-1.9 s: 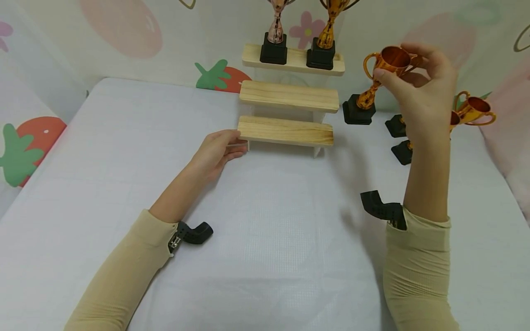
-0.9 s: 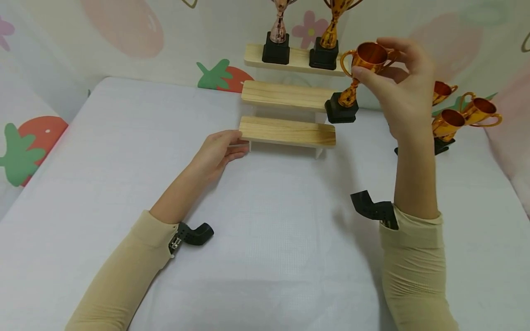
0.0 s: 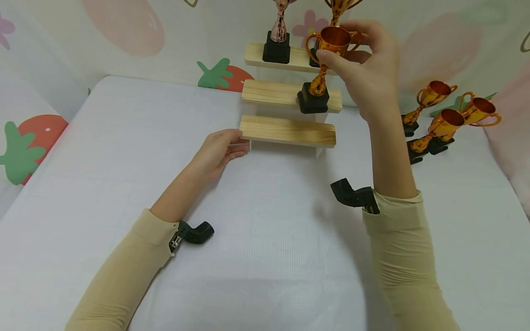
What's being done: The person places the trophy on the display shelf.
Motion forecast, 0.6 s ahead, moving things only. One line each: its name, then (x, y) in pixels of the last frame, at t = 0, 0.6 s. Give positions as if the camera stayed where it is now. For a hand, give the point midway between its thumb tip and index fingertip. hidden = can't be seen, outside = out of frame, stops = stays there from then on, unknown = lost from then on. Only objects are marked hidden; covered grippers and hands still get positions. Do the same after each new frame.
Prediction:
small gold trophy with black base: (321, 74) (302, 71)
right hand: (323, 49) (302, 45)

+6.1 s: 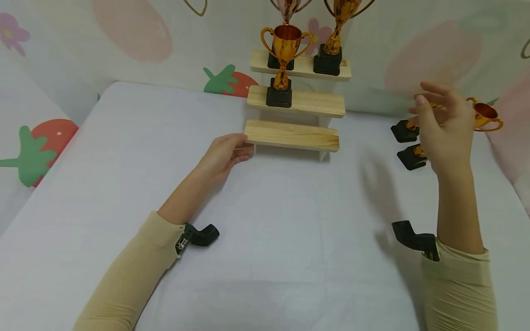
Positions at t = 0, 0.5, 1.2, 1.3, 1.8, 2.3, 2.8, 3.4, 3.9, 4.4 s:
small gold trophy with black base: (421, 151) (421, 151) (421, 151) (421, 151) (421, 151) (421, 151) (429, 145) (427, 142) (419, 142) (407, 137)
right hand: (403, 96) (426, 93) (461, 95) (461, 97) (453, 109) (437, 120) (429, 125) (428, 123) (417, 121) (406, 119)

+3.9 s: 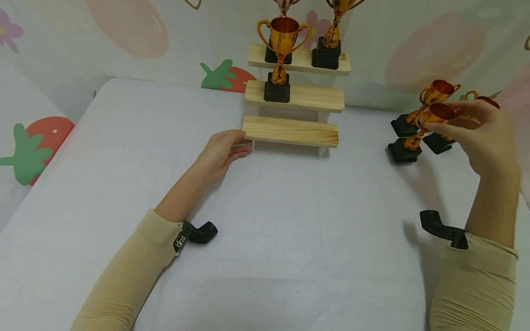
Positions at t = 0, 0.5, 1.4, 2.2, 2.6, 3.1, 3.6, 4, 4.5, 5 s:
small gold trophy with black base: (419, 135) (406, 131) (390, 130) (384, 125) (382, 118) (386, 102) (383, 86) (378, 78) (365, 71) (349, 67)
right hand: (418, 116) (406, 114) (391, 114) (386, 109) (382, 102) (386, 83) (385, 65) (382, 53) (371, 45) (355, 40)

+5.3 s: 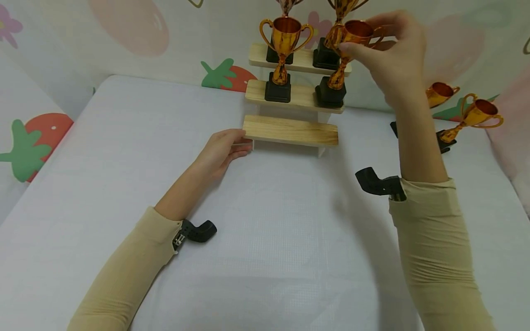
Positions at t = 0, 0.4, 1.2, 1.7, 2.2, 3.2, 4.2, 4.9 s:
right hand: (346, 43) (340, 44) (336, 46) (336, 46) (348, 41) (377, 49) (390, 64) (394, 72)

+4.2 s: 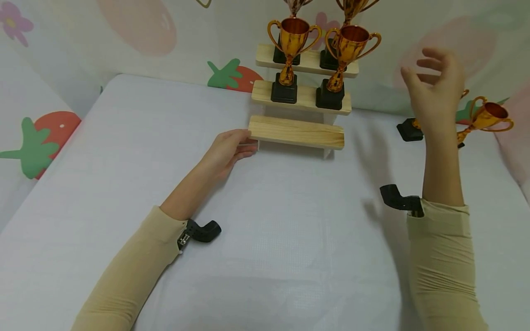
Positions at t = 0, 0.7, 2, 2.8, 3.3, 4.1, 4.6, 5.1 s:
right hand: (398, 66) (402, 73) (440, 77) (437, 89) (430, 96) (422, 96) (418, 96) (408, 95)

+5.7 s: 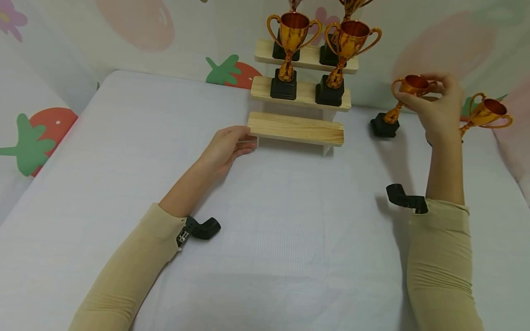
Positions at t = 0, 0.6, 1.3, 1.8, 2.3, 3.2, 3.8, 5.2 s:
small gold trophy with black base: (398, 108) (395, 101) (392, 97) (380, 98) (365, 102) (325, 100) (306, 100) (285, 102)
right hand: (395, 90) (393, 84) (393, 77) (383, 77) (367, 80) (327, 77) (306, 77) (282, 82)

